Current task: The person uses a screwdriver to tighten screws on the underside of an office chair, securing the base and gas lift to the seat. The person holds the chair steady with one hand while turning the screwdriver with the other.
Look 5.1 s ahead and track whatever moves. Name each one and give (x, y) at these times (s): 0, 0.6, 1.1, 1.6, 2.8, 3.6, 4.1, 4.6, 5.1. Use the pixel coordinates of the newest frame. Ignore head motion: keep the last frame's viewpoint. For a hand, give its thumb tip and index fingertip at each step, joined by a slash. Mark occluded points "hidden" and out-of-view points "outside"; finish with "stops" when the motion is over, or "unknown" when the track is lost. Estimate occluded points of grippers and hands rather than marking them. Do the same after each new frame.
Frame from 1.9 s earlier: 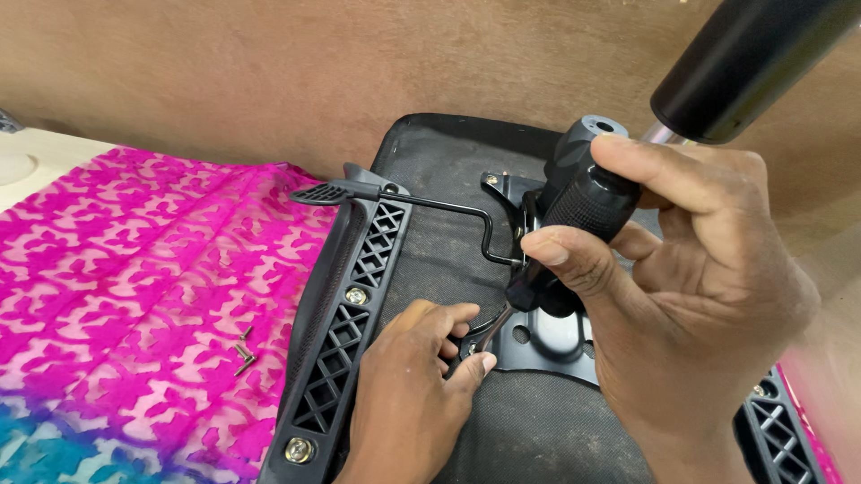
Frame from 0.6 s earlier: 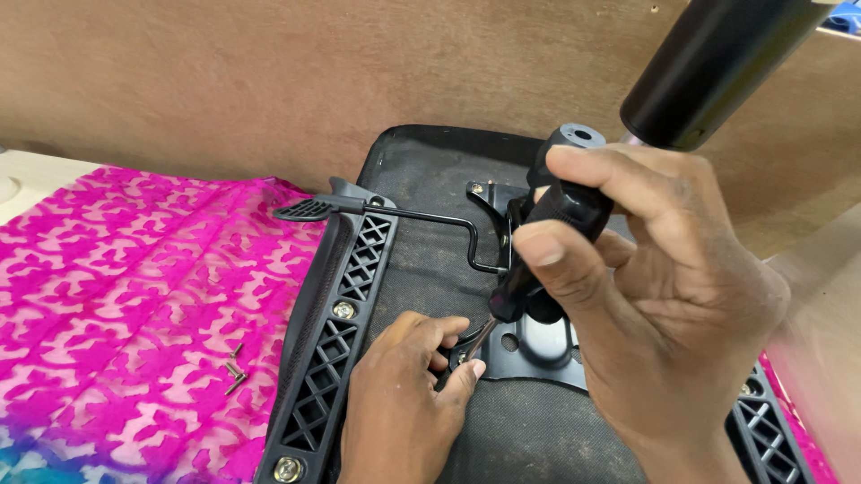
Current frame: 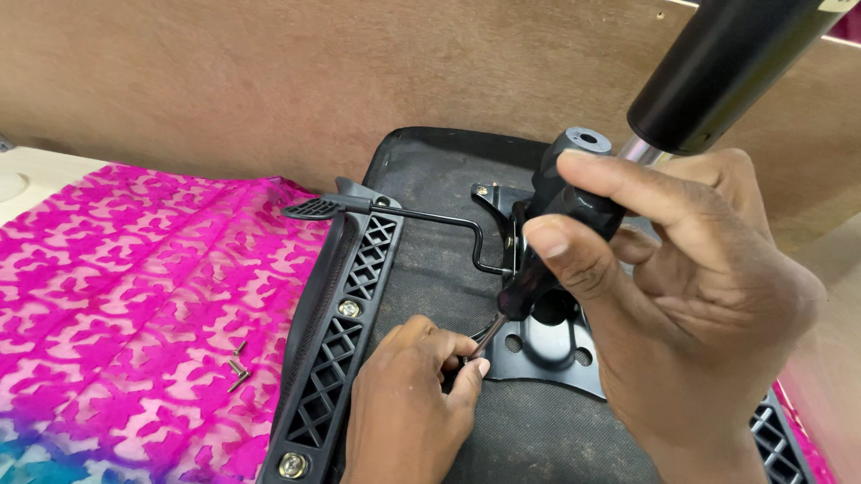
black-handled screwdriver: (543, 263) (533, 260) (536, 258) (534, 264) (555, 264) (562, 260) (555, 268) (537, 268) (540, 267)
left hand: (481, 364)/(474, 342) (482, 363)/(461, 354) (480, 365)/(469, 344) (480, 367)/(469, 348) (478, 378)/(450, 314) (363, 223)/(324, 220) (304, 197)/(320, 204) (337, 212)/(344, 189) (375, 190)/(363, 203)
right hand: (547, 224)/(580, 165) (569, 223)/(581, 171) (561, 221)/(584, 168) (571, 223)/(573, 177) (570, 209)/(606, 163) (607, 216)/(618, 168) (617, 210)/(595, 181) (557, 214)/(566, 174) (560, 218)/(570, 179)

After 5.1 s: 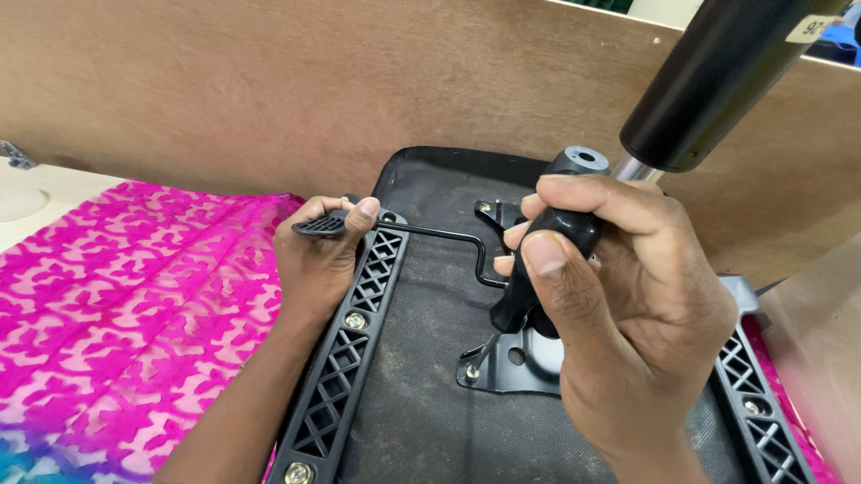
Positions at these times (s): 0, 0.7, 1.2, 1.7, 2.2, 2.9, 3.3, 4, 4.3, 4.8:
black-handled screwdriver: (525, 282) (541, 288) (552, 270) (522, 281) (545, 325) (550, 281) (552, 288) (549, 292) (534, 292) (522, 283)
small silver screw: (471, 372) (476, 368) (476, 368) (475, 367) (459, 370) (459, 370) (451, 372) hidden hidden hidden
left hand: (372, 205)/(362, 217) (362, 202)/(357, 208) (364, 201)/(355, 206) (372, 216)/(342, 204) (414, 332)/(374, 277) (430, 357)/(430, 317) (464, 378)/(458, 361) (470, 376)/(461, 366) (471, 378)/(461, 362) (477, 373)/(458, 366)
right hand: (543, 236)/(552, 198) (547, 254)/(580, 210) (581, 218)/(585, 178) (535, 247)/(554, 186) (561, 227)/(552, 220) (528, 286)/(592, 186) (530, 286)/(615, 188) (512, 283)/(589, 198) (526, 254)/(571, 189) (510, 234)/(552, 176)

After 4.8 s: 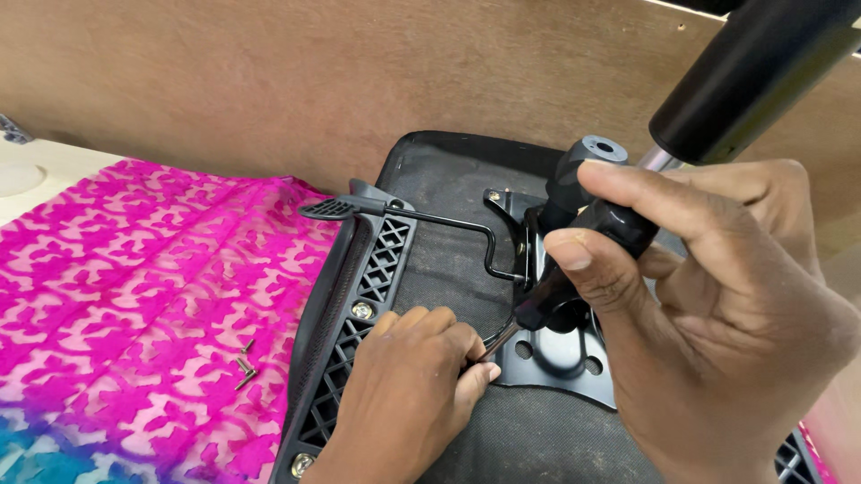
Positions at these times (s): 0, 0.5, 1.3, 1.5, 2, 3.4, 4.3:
black-handled screwdriver: (562, 280) (536, 282) (546, 277) (545, 277) (544, 257) (556, 264) (553, 266)
right hand: (554, 227)/(603, 166) (534, 237)/(586, 178) (576, 233)/(588, 195) (566, 223)/(605, 176) (551, 218)/(597, 151) (578, 218)/(607, 159) (576, 222)/(601, 168)

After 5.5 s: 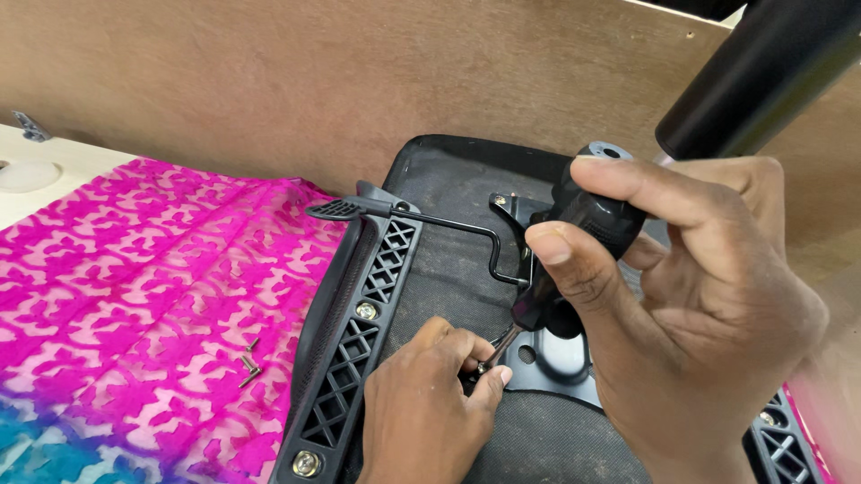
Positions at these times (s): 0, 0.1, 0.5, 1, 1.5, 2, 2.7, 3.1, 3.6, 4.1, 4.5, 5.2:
left hand: (504, 375)/(485, 356) (504, 375)/(485, 356) (504, 372)/(486, 355) (500, 373)/(485, 357) (503, 375)/(487, 356) (502, 374)/(486, 354) (497, 373)/(484, 354) (488, 385)/(489, 348) (494, 380)/(489, 358) (499, 377)/(486, 355) (503, 379)/(487, 350) (507, 381)/(487, 340)
right hand: (563, 222)/(596, 174) (575, 225)/(605, 175) (575, 223)/(617, 178) (560, 230)/(606, 175) (576, 226)/(603, 179) (584, 226)/(603, 176) (562, 232)/(600, 186) (595, 219)/(617, 176) (555, 227)/(597, 177) (574, 209)/(611, 179) (565, 219)/(608, 177) (589, 216)/(612, 171)

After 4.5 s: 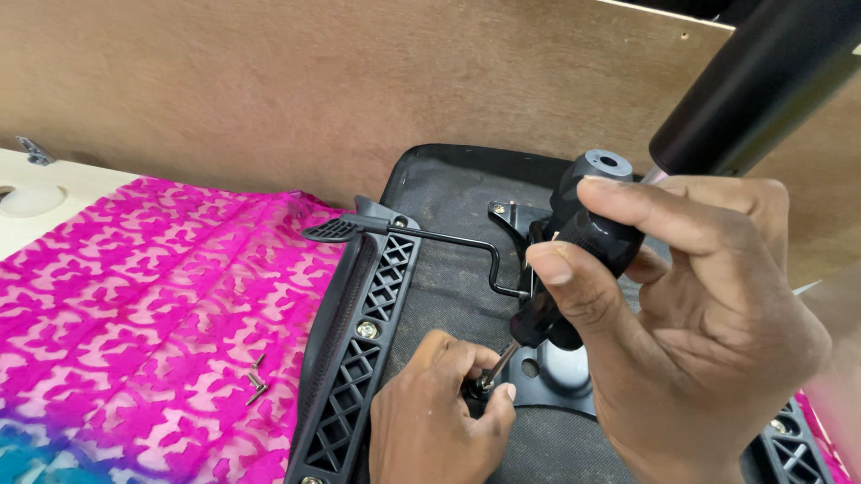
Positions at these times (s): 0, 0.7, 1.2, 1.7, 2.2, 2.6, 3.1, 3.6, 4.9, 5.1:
black-handled screwdriver: (554, 296) (554, 284) (555, 294) (558, 294) (554, 293) (560, 292) (571, 283) (559, 280) (559, 283) (554, 295)
small silver screw: (486, 383) (484, 380) (483, 380) (481, 380) (484, 383) (486, 389) (487, 389) (486, 389) (471, 392) (468, 394)
left hand: (506, 391)/(489, 362) (510, 393)/(488, 352) (500, 386)/(486, 367) (476, 397)/(468, 371) (435, 347)/(393, 271) (420, 337)/(375, 265) (430, 337)/(366, 262) stops
right hand: (558, 239)/(600, 195) (583, 235)/(603, 189) (562, 227)/(605, 189) (563, 237)/(607, 195) (571, 221)/(602, 185) (568, 223)/(610, 184) (617, 225)/(639, 189) (603, 236)/(616, 185) (613, 224)/(636, 170) (581, 231)/(617, 185)

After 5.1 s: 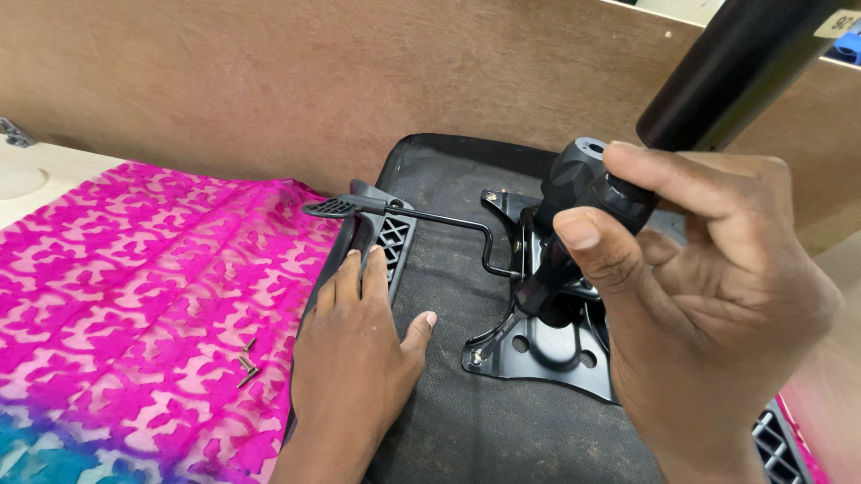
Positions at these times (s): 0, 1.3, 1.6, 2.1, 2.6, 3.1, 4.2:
left hand: (427, 319)/(368, 246) (426, 322)/(368, 251) (474, 374)/(469, 323) (490, 372)/(483, 341) (492, 369)/(474, 342) (492, 369)/(476, 344) (496, 374)/(480, 333)
right hand: (587, 201)/(621, 159) (625, 200)/(628, 178) (635, 196)/(633, 170) (628, 200)/(639, 165) (613, 204)/(635, 158) (604, 205)/(618, 152) (572, 212)/(602, 157)

